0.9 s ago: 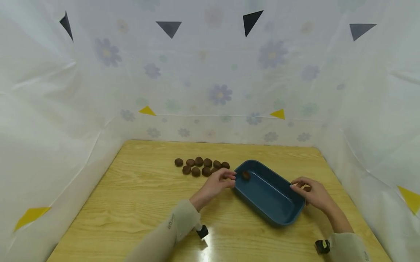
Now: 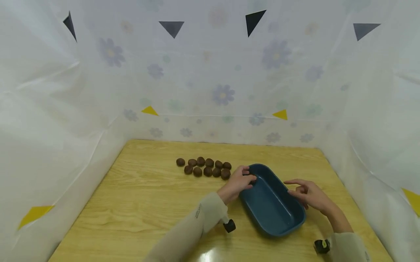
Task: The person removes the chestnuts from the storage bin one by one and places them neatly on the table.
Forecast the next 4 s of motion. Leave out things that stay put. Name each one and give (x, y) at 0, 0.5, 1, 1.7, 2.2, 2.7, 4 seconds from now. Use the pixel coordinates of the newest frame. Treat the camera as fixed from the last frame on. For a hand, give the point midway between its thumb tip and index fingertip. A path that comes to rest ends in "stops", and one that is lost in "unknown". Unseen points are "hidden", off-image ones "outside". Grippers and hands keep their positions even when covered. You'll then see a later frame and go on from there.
brown chestnut: hidden hidden hidden (261, 177) (263, 176) (255, 168) (191, 160)
left hand: (255, 172) (262, 177) (266, 179) (267, 178) (269, 176) (264, 168) (197, 158)

